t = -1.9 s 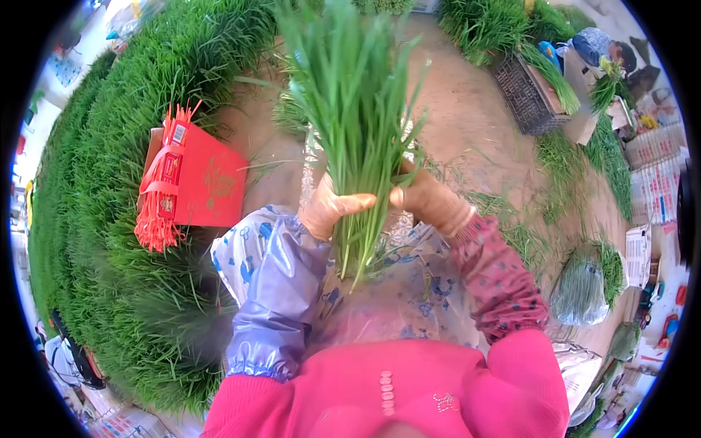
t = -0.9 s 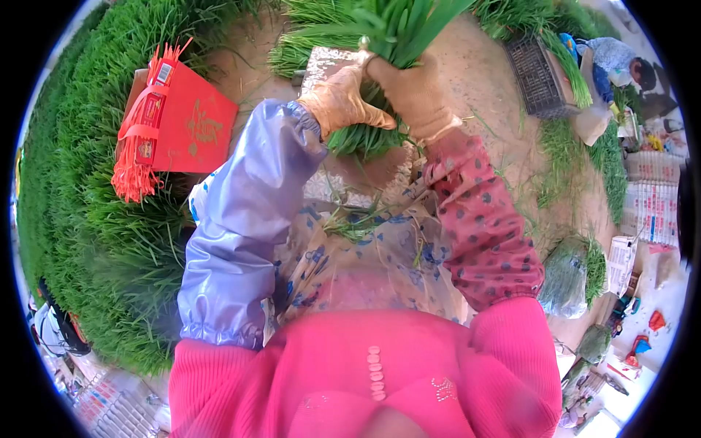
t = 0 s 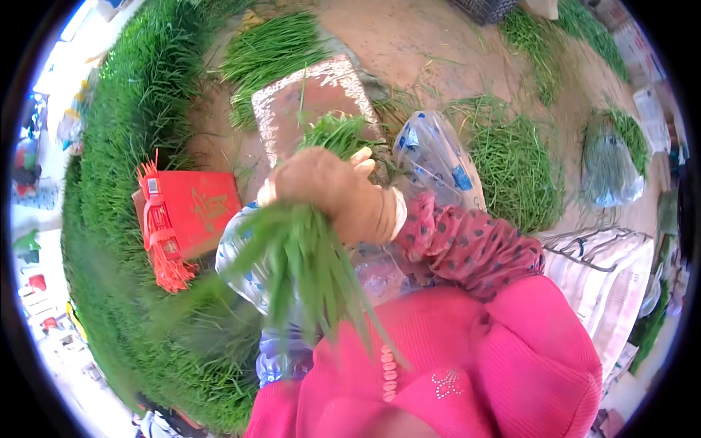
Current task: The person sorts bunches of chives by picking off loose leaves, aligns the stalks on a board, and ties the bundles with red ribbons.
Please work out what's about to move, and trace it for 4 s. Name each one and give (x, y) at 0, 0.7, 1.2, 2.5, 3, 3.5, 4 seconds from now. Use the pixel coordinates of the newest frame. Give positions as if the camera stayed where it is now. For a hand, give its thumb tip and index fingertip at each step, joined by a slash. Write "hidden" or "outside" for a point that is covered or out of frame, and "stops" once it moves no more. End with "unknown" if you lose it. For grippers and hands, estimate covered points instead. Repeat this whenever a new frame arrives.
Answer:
bunch of green chives: (312, 208) (287, 153) (323, 194) (308, 224) (301, 213) (297, 215) (288, 215)
left hand: (272, 185)/(317, 166) (285, 235)/(317, 213) (315, 280)/(327, 253) (307, 303)/(327, 272) (285, 304)/(315, 264) (291, 306)/(314, 266) (295, 306)/(305, 274)
right hand: (291, 205)/(280, 180) (314, 234)/(291, 210) (417, 76)/(373, 81) (442, 83)/(451, 73) (485, 118)/(482, 74) (444, 87)/(440, 81) (454, 108)/(452, 99)

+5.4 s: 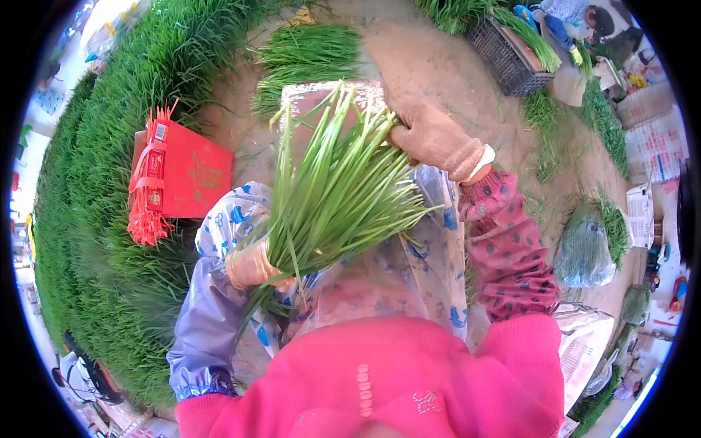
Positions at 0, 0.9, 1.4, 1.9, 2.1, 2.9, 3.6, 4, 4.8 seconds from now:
bunch of green chives: (326, 203) (324, 212) (325, 203) (324, 200) (326, 197) (333, 202) (328, 199) (304, 175) (300, 181)
left hand: (301, 267)/(308, 254) (283, 285)/(298, 272) (284, 272)/(298, 259) (289, 267)/(296, 250) (292, 269)/(296, 257) (290, 265)/(299, 251) (299, 244)/(307, 226) (266, 216)/(276, 174) (251, 215)/(268, 188)
right hand: (393, 133)/(387, 121) (427, 104)/(428, 102) (394, 163)/(382, 128) (412, 131)/(411, 122) (475, 77)/(468, 75) (401, 130)/(400, 118) (342, 134)/(339, 107) (448, 56)/(434, 62) (436, 126)/(437, 129)

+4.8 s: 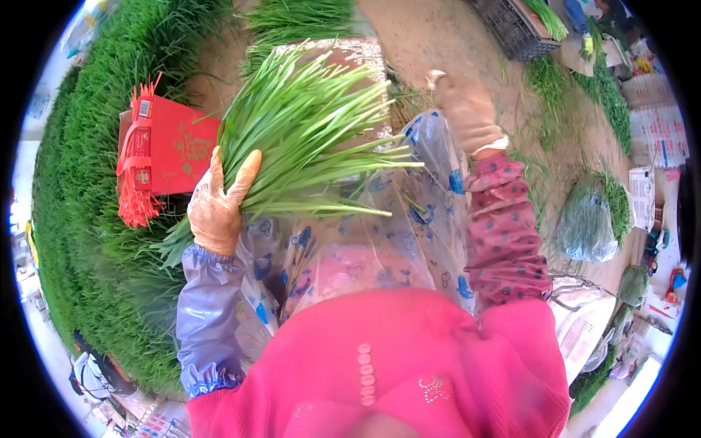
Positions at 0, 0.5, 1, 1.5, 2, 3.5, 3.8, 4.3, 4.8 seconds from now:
bunch of green chives: (290, 142) (290, 158) (290, 178) (287, 184) (234, 129) (331, 199) (343, 207) (323, 210) (322, 218)
left hand: (239, 184)/(255, 152) (242, 185)/(271, 163) (239, 195)/(277, 181) (230, 194)/(274, 182) (190, 134)/(242, 102) (305, 223)/(320, 175) (304, 223)/(329, 208) (295, 231)/(316, 209) (289, 240)/(313, 218)
right hand: (440, 82)/(442, 85) (347, 101)/(349, 96) (465, 105)/(468, 92) (338, 132)/(330, 125) (451, 56)/(442, 48) (311, 143)/(315, 148) (401, 108)/(386, 117) (417, 223)/(414, 226) (420, 240)/(411, 227)

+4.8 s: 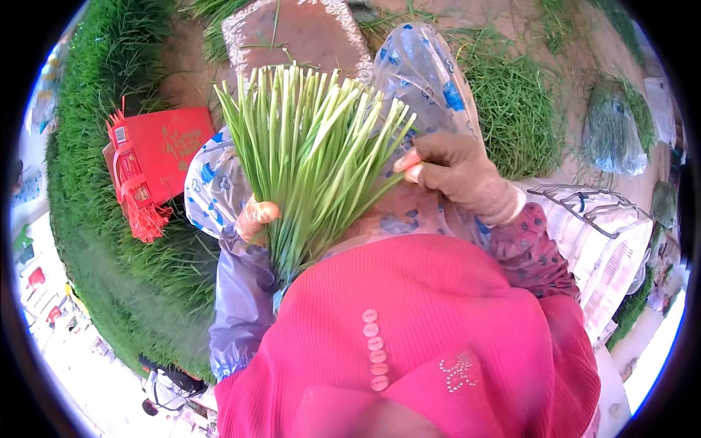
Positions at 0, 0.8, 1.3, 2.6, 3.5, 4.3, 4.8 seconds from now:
bunch of green chives: (305, 175) (302, 195) (303, 182) hidden (254, 171) (102, 102) (170, 26)
left hand: (271, 212)/(299, 177) (301, 215)/(336, 190) (302, 177)/(327, 152) (150, 154)/(149, 124) (186, 158)/(250, 82) (82, 83)/(56, 86) (135, 116)/(110, 111)
right hand: (416, 176)/(404, 162) (311, 158)/(273, 70) (294, 85)/(281, 58) unknown

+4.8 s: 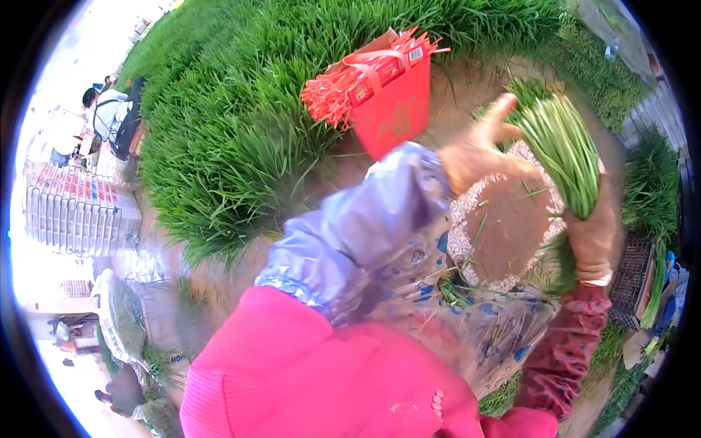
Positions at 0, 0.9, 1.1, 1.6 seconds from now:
bunch of green chives: (572, 175) (565, 216) (545, 222) (584, 306)
red ribbon: hidden (333, 146) (318, 165) (341, 169)
left hand: (528, 169)/(509, 104) (329, 164)/(333, 171) (305, 200)/(305, 204) (344, 138)/(348, 132)
right hand: (570, 209)/(600, 167) (564, 237)/(579, 214) (545, 214)/(546, 196) (583, 297)/(592, 287)

